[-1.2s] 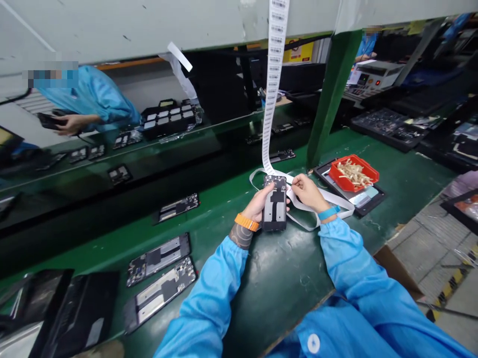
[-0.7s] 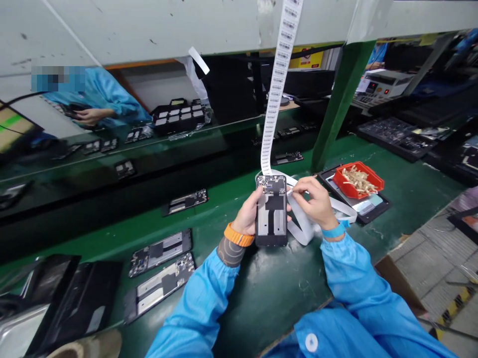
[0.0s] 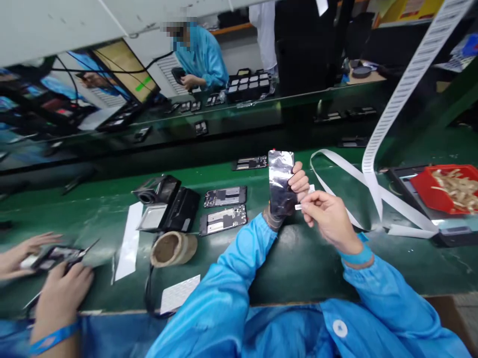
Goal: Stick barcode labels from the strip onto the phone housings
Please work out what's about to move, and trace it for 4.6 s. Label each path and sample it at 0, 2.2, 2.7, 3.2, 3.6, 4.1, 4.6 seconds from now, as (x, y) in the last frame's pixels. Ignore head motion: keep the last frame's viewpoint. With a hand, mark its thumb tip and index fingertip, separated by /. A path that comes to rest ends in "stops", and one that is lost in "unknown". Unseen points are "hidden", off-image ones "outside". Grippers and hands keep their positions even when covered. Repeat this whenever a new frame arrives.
black phone housing: (354, 141) (354, 141) (335, 163) (314, 188) (320, 191) (308, 195) (327, 186)
long white barcode label strip: (368, 164) (368, 164) (368, 164) (368, 164) (368, 164) (368, 164) (361, 148)
right hand: (299, 205)/(302, 207) (344, 203)/(337, 198) (349, 198)/(342, 195) (320, 183)/(318, 176) (324, 183)/(320, 184) (329, 184)/(326, 187) (349, 181)/(348, 175)

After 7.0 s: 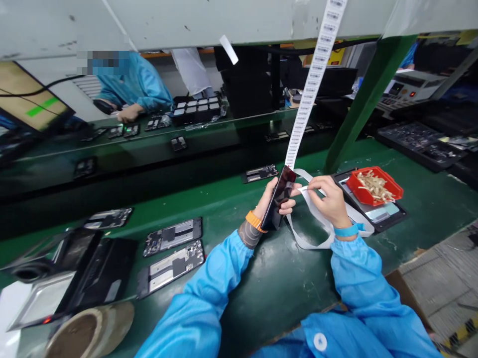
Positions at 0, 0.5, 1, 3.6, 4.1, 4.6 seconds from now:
black phone housing: (279, 198) (252, 199) (253, 200) hidden hidden hidden
black phone housing: (261, 173) (261, 173) (261, 173) (272, 157) (277, 213) (259, 220)
long white barcode label strip: (291, 159) (297, 172) stops
small white barcode label: (302, 189) (255, 229) (257, 234) hidden hidden hidden
left hand: (277, 174)/(300, 186) (237, 182)/(262, 172) (239, 179)/(265, 169) (277, 153)/(274, 154) (280, 219)/(278, 193) (267, 193)/(270, 194)
right hand: (311, 188)/(310, 191) (252, 232)/(261, 230) (255, 232)/(262, 233) (297, 205)/(293, 203) (281, 194)/(280, 191) (277, 209)/(271, 205)

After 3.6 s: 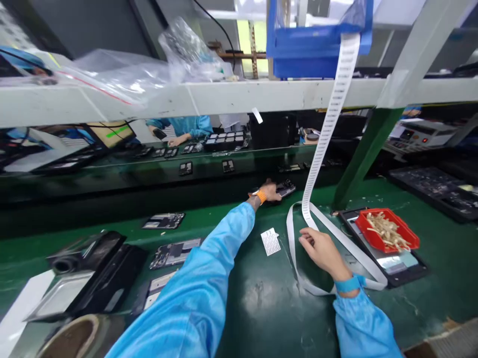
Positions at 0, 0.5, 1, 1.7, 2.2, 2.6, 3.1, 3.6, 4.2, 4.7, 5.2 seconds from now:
black phone housing: (282, 189) (282, 243) (265, 248) (264, 251) (267, 255) (272, 262) (296, 223) (298, 222) (267, 255) (276, 255) (238, 243)
long white barcode label strip: (306, 203) (306, 203) (306, 203) (306, 203) (306, 203) (306, 203) (306, 203) (306, 203) (292, 204) (290, 203) (300, 211)
small white barcode label: hidden hidden hidden hidden hidden hidden hidden hidden (298, 226) (302, 233) (249, 270)
left hand: (288, 185)/(286, 185) (284, 251)/(284, 223) (275, 222)/(277, 223) (255, 213)/(277, 223) (264, 216)/(279, 236) (274, 222)/(288, 243) (291, 195)/(305, 211) (298, 194)/(315, 206) (262, 207)/(297, 228) (265, 211)/(295, 221) (246, 216)/(252, 218)
right hand: (303, 239)/(299, 236) (287, 225)/(288, 222) (282, 240)/(276, 235) (281, 250)/(281, 255) (272, 250)/(265, 249) (274, 253)/(273, 257) (404, 220)/(399, 220) (401, 215)/(398, 218) (299, 229)/(301, 223) (309, 231)/(307, 235) (248, 268)/(257, 270)

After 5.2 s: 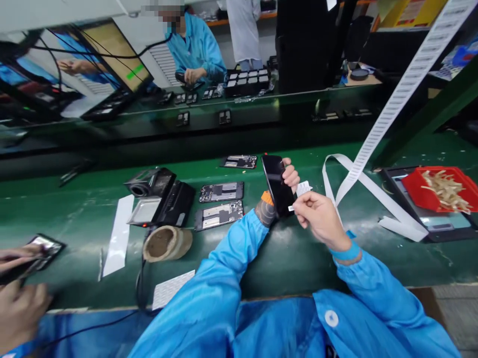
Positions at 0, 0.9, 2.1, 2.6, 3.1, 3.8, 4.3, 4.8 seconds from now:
black phone housing: (279, 184) hidden (294, 204) (291, 206) (291, 205) (280, 202) (291, 205) (302, 208)
right hand: (292, 205)/(298, 209) (310, 188)/(312, 186) (324, 184)/(325, 182) (323, 186)/(321, 189) (323, 186)/(319, 187) (321, 188)/(320, 191) (323, 187)/(325, 179) (328, 179)/(329, 190)

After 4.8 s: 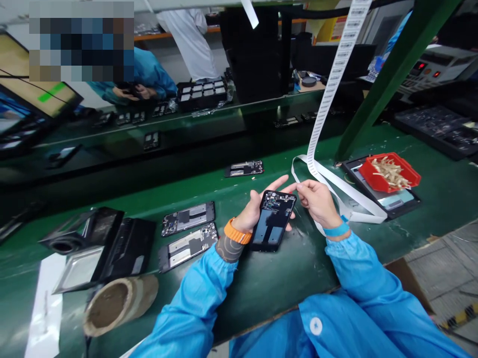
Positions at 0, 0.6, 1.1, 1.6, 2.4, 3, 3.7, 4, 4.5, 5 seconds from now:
black phone housing: (273, 221) (271, 221) (273, 228) (272, 231) (272, 221) (270, 199) (230, 157) (218, 145) (204, 130) (204, 130)
black phone housing: (246, 169) (246, 169) (246, 169) (246, 169) (246, 169) (246, 169) (246, 169) (246, 169) (294, 138) (308, 189)
left hand: (253, 190)/(289, 176) (271, 180)/(292, 185) (280, 182)/(290, 188) (280, 181)/(289, 188) (271, 179)/(276, 177) (259, 188)/(260, 169) unknown
right hand: (295, 184)/(298, 194) (276, 211)/(285, 215) (270, 217)/(285, 220) (270, 217)/(285, 219) (278, 210)/(284, 205) (278, 216)/(279, 219) (324, 182)/(325, 182) (317, 187)/(315, 186) (310, 190)/(307, 190) (291, 188)/(289, 171)

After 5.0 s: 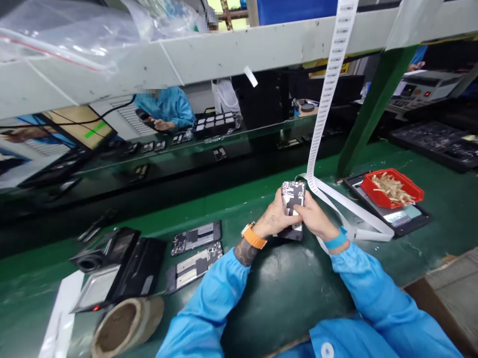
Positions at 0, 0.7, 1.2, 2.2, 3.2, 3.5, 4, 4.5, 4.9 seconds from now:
black phone housing: (292, 209) (283, 215) (287, 225) (285, 223) (283, 222) (280, 218) (287, 226) (288, 228) (297, 196)
left hand: (302, 219)/(291, 189) (282, 196)/(282, 201) (284, 196)/(300, 206) unknown
right hand: (294, 205)/(292, 189) (292, 213)/(284, 205) (293, 215)/(292, 218) (291, 219)/(292, 224) (290, 221)/(293, 227) (291, 227)/(295, 232) (284, 218)/(280, 220) (285, 224)/(286, 230) (404, 172)/(399, 178)

